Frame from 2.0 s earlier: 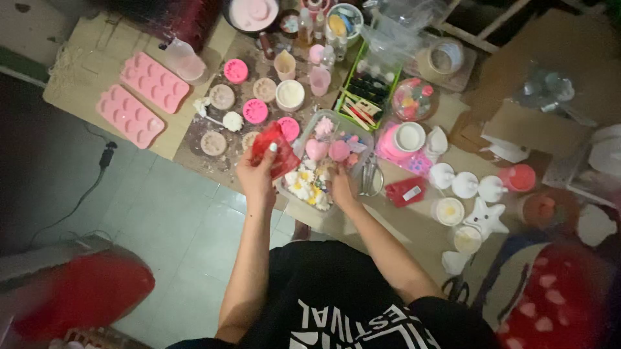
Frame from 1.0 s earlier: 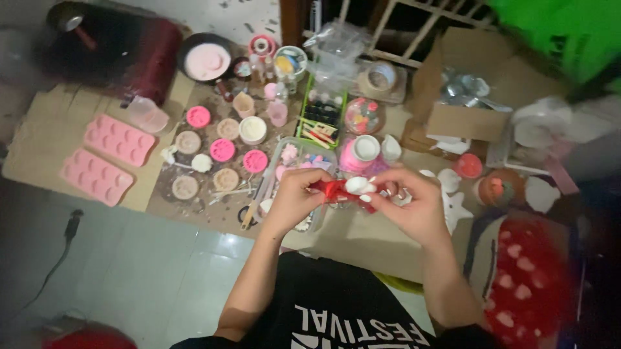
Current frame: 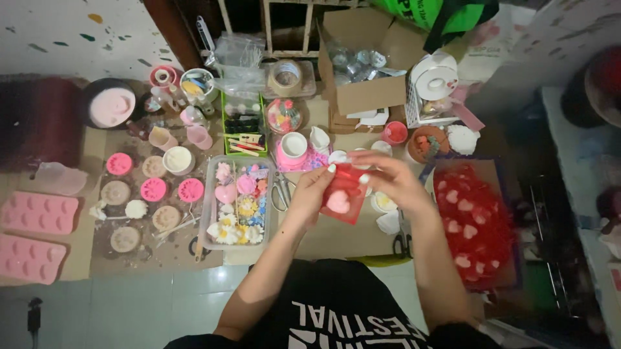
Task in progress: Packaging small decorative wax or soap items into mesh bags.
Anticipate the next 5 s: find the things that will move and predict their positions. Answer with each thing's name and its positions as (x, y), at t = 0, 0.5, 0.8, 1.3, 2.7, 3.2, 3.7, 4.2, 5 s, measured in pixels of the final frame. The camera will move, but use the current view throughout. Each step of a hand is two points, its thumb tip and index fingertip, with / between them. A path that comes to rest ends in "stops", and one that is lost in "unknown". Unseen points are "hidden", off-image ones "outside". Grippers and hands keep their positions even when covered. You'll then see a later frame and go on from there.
red mesh drawstring bag: (343, 195) (335, 186) (326, 186) (336, 191) (338, 197) (341, 197) (342, 201) (340, 200) (335, 193)
white wax heart: (339, 202) (332, 192) (323, 186) hidden (337, 195) (340, 196) (340, 201) (338, 199) (331, 193)
left hand: (334, 171)/(347, 174) (312, 161)/(327, 154) (299, 161)/(314, 159) (324, 172)/(329, 162) (333, 175)/(337, 172) (336, 173)/(345, 170) (338, 178)/(341, 176) (338, 178)/(339, 175) (313, 161)/(317, 162)
right hand: (359, 191)/(351, 175) (379, 174)/(375, 178) (382, 176)/(376, 173) (334, 179)/(335, 163) (346, 178)/(343, 175) (350, 180)/(347, 176) (354, 177)/(353, 172) (347, 197)/(343, 189) (373, 196)/(374, 189)

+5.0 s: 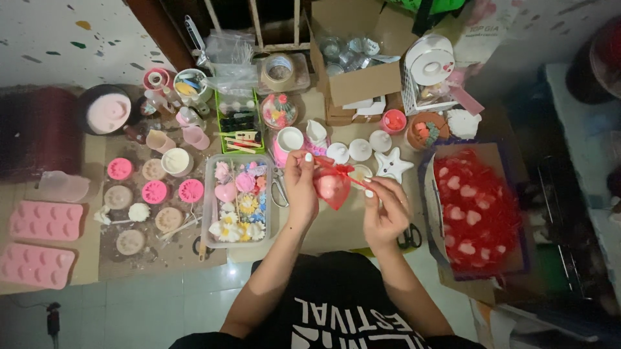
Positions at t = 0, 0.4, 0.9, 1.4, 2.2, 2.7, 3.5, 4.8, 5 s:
red mesh drawstring bag: (332, 186) (334, 187) (397, 189) hidden hidden hidden hidden hidden hidden
white wax heart: (328, 186) (330, 189) (388, 184) hidden hidden hidden hidden hidden hidden
plastic packet of red mesh bags: hidden hidden hidden (323, 180) (324, 185) (345, 192) (335, 186) (317, 182) (317, 182)
red mesh drawstring bag: hidden hidden hidden hidden hidden hidden (377, 159) (181, 208) (175, 216)
left hand: (309, 155)/(313, 155) (306, 155)/(310, 156) (347, 170)/(342, 158) (269, 186)/(267, 183) (322, 202)/(314, 169) (342, 203)/(338, 180) (341, 205)/(332, 185) (161, 206)/(167, 194) (161, 217)/(161, 208)
right hand: (370, 188)/(370, 180) (382, 196)/(380, 193) (404, 183)/(403, 179) (357, 173)/(356, 167) (349, 199)/(342, 190) (362, 192)/(357, 183) (393, 158)/(390, 158) (259, 207)/(258, 203) (239, 222)/(235, 214)

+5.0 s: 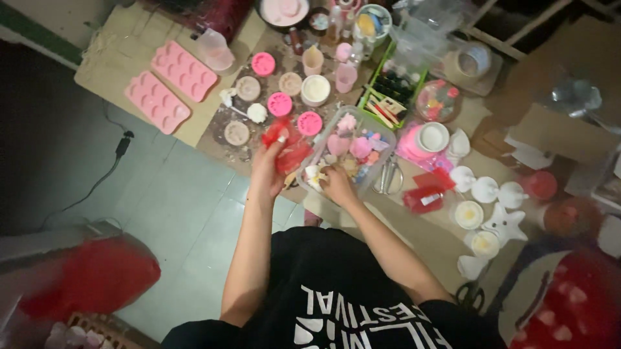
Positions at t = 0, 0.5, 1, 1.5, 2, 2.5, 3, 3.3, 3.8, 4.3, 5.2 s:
red mesh drawstring bag: (288, 146) (305, 149) (390, 184) (462, 228) (490, 250) (495, 234) (494, 231) (484, 216) (481, 231) stops
white wax heart: hidden hidden (428, 178) (480, 214) (498, 247) (497, 231) (486, 228) (478, 214) hidden hidden (479, 227)
left hand: (279, 139)/(281, 131) (309, 157)/(305, 140) (383, 194)/(388, 180) (469, 230)/(479, 216) (497, 233)/(497, 238) (492, 204)/(494, 221) (478, 185)/(505, 183) (470, 179)/(492, 186) (483, 200)/(496, 195) (487, 209)/(496, 201) (486, 198)/(502, 200)
right hand: (321, 181)/(322, 172) (323, 172)/(327, 165) (438, 193)/(447, 170) (498, 213)/(488, 203) (563, 238)/(503, 225) (547, 239)/(546, 231) (578, 268)/(572, 259) (586, 251)/(579, 241) (507, 212)/(513, 204) (499, 215)/(506, 205) (508, 218)/(510, 216)

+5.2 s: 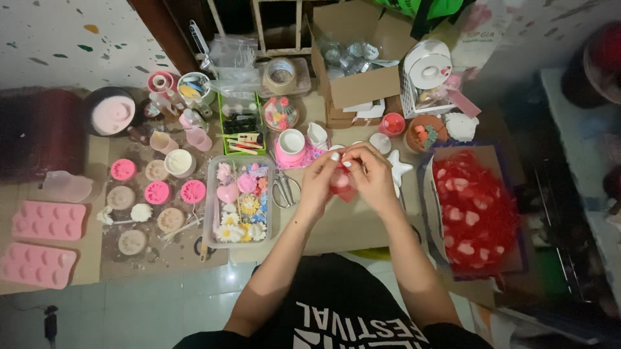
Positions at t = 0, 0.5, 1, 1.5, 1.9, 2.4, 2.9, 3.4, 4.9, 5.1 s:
red mesh drawstring bag: (342, 182) (343, 177) (343, 176) (343, 177) (345, 176) (342, 173) (338, 176) (329, 177) hidden hidden
white wax heart: (341, 179) (340, 175) (339, 174) (340, 175) (340, 174) (339, 172) (334, 176) (328, 179) hidden hidden
red mesh drawstring bag: hidden hidden hidden hidden hidden hidden hidden hidden (316, 169) (299, 177)
left hand: (332, 156)/(344, 150) (338, 160)/(342, 155) (335, 159)/(339, 156) (338, 158)/(342, 157) (338, 157)/(342, 157) (334, 156)/(339, 156) (319, 151)/(325, 152) (304, 149)/(312, 151) (227, 207)/(230, 207) (222, 216)/(217, 210)
right hand: (348, 160)/(348, 158) (351, 157)/(352, 155) (358, 162)/(350, 154) (355, 168)/(351, 163) (347, 177)/(350, 167) (355, 169)/(351, 159) (374, 180)/(374, 174) (374, 190)/(376, 187) (322, 165)/(335, 159) (296, 175)/(293, 172)

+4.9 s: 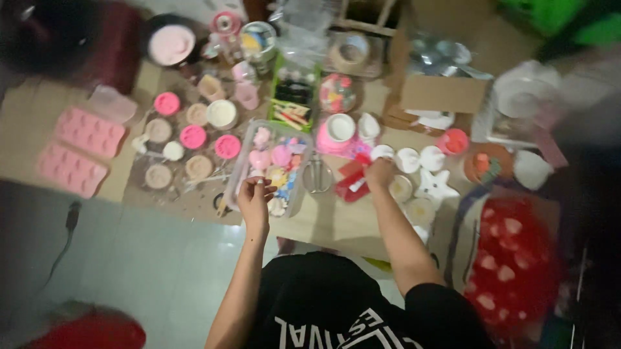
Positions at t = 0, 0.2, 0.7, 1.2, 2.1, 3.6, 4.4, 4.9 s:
red mesh drawstring bag: (356, 166) (336, 169) (231, 183) (213, 177) (323, 164) (399, 217) (383, 192) (381, 203)
white wax heart: hidden hidden hidden hidden (350, 182) (395, 218) (379, 192) (378, 197)
left hand: (259, 179)/(261, 179) (251, 185)/(248, 178) (228, 181)/(228, 178) (209, 173)/(209, 169) (326, 169)/(325, 163) (402, 191)/(412, 195) (356, 151)/(378, 153) (380, 170)/(392, 168)
right hand: (364, 164)/(379, 163) (335, 167)/(333, 163) (276, 175)/(276, 172) (268, 168)/(274, 168) (357, 193)/(366, 179) (439, 192)/(413, 189) (463, 205)/(452, 197) (395, 190)/(401, 175)

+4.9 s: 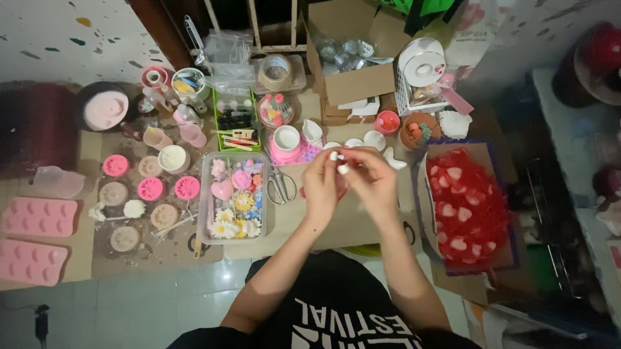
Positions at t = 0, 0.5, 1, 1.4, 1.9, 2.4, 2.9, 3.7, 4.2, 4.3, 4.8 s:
red mesh drawstring bag: (340, 184) (335, 185) (322, 178) (315, 178) (313, 182) (315, 175) (420, 183) hidden hidden hidden hidden
white wax heart: (336, 180) (336, 185) (319, 179) (312, 180) (310, 183) (312, 176) (411, 186) hidden hidden hidden hidden
green tote bag: (415, 7) (415, 7) (415, 7) (415, 7) (415, 7) (415, 7) (415, 7) outside outside outside outside
left hand: (329, 156)/(339, 152) (328, 166)/(336, 146) (313, 150)/(322, 152) (309, 153)/(316, 154) (308, 154)/(313, 155) (299, 144)/(306, 147) (400, 154)/(402, 157) outside outside outside outside
right hand: (347, 168)/(347, 153) (342, 159)/(341, 153) (333, 145)/(333, 142) (327, 158)/(323, 152) (320, 173)/(314, 159) (354, 189)/(354, 185) (422, 196)/(439, 175) outside outside outside outside

